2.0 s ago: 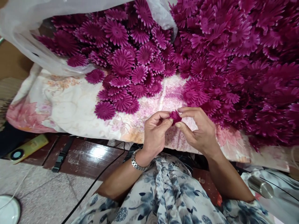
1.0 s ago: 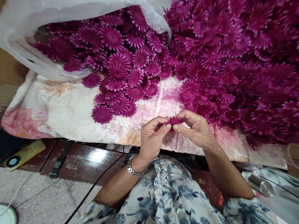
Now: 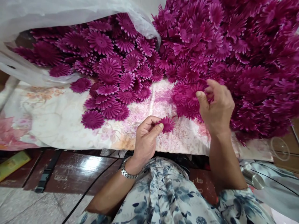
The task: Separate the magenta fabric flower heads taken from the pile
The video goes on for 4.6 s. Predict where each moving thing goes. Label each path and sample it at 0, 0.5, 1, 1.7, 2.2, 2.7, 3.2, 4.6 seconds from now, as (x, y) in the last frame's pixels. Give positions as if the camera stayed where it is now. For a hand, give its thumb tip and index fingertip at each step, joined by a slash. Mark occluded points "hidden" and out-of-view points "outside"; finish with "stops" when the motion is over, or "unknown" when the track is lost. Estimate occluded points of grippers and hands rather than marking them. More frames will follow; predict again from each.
stack of magenta fabric flower heads: (167, 124) (170, 125) (168, 126) (169, 126) (170, 127) (180, 106) hidden hidden
left hand: (165, 124)/(160, 124) (166, 125)/(164, 127) (167, 125)/(162, 127) (169, 128)/(166, 128) (171, 128)/(166, 131) (178, 105)/(177, 106) (134, 117)/(140, 114) (172, 115)/(173, 114)
right hand: (199, 95)/(203, 89) (168, 126)/(172, 128) (185, 114)/(187, 124) (168, 127)/(171, 128) (174, 124)/(175, 133) (214, 99)/(214, 92) (193, 114)/(192, 105) (179, 118)/(177, 113)

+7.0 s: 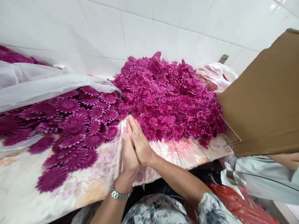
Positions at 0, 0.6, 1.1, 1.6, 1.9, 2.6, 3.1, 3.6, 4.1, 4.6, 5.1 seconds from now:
stack of magenta fabric flower heads: hidden hidden hidden hidden (133, 146) (131, 150) (133, 153) (138, 153) (138, 156) (134, 157) (136, 157)
right hand: (129, 133)/(127, 115) (130, 132)/(126, 116) (131, 134)/(127, 119) (122, 142)/(118, 121) (133, 117)/(125, 108) (136, 151)/(135, 144) (144, 151)/(139, 147) (139, 158)/(143, 154) (145, 154)/(144, 156) (163, 125)/(162, 118) (138, 154)/(138, 155)

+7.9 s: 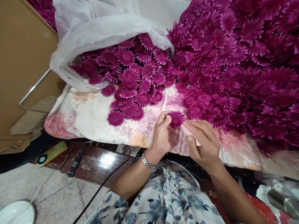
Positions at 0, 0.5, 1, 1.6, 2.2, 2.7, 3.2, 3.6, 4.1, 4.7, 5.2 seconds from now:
stack of magenta fabric flower heads: (176, 119) hidden hidden hidden (187, 120) (198, 116) (186, 123) (183, 123) (185, 126) (181, 127) (179, 129)
left hand: (173, 115)/(172, 117) (162, 112)/(164, 96) (170, 113)/(169, 93) (185, 116)/(190, 102) (189, 106)/(189, 102) (200, 117)/(201, 110) (189, 125)/(190, 124) (193, 128)/(191, 122) (190, 128)/(187, 123) (184, 126)/(184, 125) (183, 129)/(182, 123)
right hand: (186, 133)/(182, 121) (168, 131)/(164, 105) (177, 127)/(173, 105) (193, 118)/(189, 99) (192, 126)/(192, 117) (201, 119)/(203, 115) (187, 127)/(187, 126) (190, 125)/(187, 127) (191, 125)/(187, 127) (189, 125)/(186, 126) (190, 127)/(184, 129)

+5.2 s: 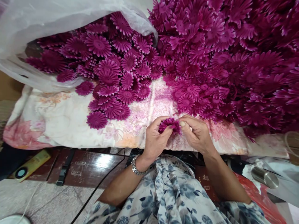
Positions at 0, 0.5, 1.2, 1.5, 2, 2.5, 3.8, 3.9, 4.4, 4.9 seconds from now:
stack of magenta fabric flower heads: (169, 126) (170, 123) (163, 126) (167, 133) (169, 128) (172, 130) (171, 124) (172, 127) (171, 127) (164, 125)
left hand: (173, 125)/(172, 120) (172, 123)/(170, 120) (169, 126)/(163, 124) (174, 122)/(172, 124) (175, 124)/(171, 127) (178, 127)/(174, 131) (172, 123)/(172, 125) (175, 123)/(174, 124) (179, 126)/(176, 121) (169, 125)/(165, 121)
right hand: (179, 123)/(174, 125) (177, 127)/(175, 122) (186, 119)/(188, 124) (183, 121)/(180, 117) (175, 124)/(176, 113) (179, 123)/(181, 127) (192, 115)/(196, 128) (191, 115)/(195, 129) (183, 122)/(188, 133) (204, 102)/(208, 93)

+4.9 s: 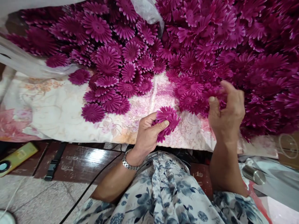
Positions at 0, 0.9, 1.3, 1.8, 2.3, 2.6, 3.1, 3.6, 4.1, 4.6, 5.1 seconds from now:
stack of magenta fabric flower heads: (167, 121) (163, 117) (166, 119) (168, 119) (168, 120) (168, 121) (169, 121) (170, 123) (170, 123) (169, 126) (166, 131)
single magenta fabric flower head: hidden (185, 119) (186, 121) (190, 121) (186, 127) (185, 130) (190, 125) (193, 125) (193, 126) (188, 120) (189, 118)
left hand: (173, 122)/(168, 118) (166, 116)/(164, 118) (169, 118)/(169, 119) (171, 119)/(170, 120) (171, 121)/(169, 122) (171, 121)/(169, 122) (171, 122)/(170, 124) (171, 124)/(171, 125) (172, 123)/(171, 124) (172, 125)/(171, 127) (176, 126)/(177, 124)
right hand: (209, 101)/(213, 91) (182, 119)/(184, 124) (185, 118)/(190, 130) (193, 118)/(189, 120) (179, 129)/(183, 128) (183, 127)/(181, 129) (188, 125)/(189, 128) (192, 124)/(190, 125) (194, 122)/(194, 130) (186, 123)/(186, 114) (187, 120)/(190, 126)

